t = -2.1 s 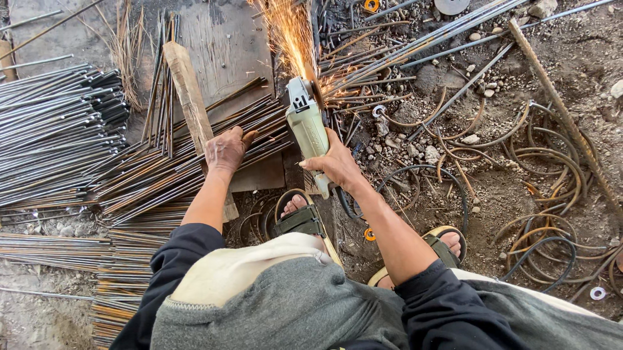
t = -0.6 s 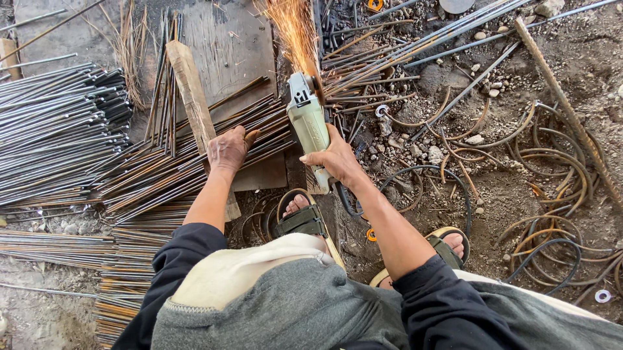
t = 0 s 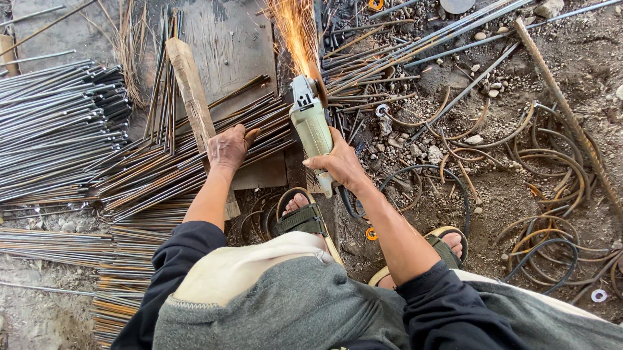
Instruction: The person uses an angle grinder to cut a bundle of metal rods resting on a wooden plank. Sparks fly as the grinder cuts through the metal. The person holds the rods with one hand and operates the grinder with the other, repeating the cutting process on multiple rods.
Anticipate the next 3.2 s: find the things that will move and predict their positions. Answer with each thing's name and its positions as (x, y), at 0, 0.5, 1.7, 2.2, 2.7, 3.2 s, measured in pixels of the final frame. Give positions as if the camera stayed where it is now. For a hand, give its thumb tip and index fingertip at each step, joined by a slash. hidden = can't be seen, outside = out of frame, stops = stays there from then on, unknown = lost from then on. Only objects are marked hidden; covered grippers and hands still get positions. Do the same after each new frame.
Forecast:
angle grinder: (311, 127) (311, 128) (312, 129) (354, 108) (380, 93) (352, 92)
bundle of thin metal rods: (264, 125) (264, 127) (264, 127) (261, 126) (245, 130) (153, 81)
left hand: (258, 132)/(240, 139) (258, 132)/(240, 138) (258, 131)/(240, 138) (260, 132)/(241, 140) (249, 131)/(239, 143) (163, 115)/(170, 126)
right hand: (301, 164)/(321, 128) (302, 163)/(321, 127) (304, 166)/(323, 129) (335, 148)/(356, 115) (356, 124)/(377, 103) (337, 125)/(354, 105)

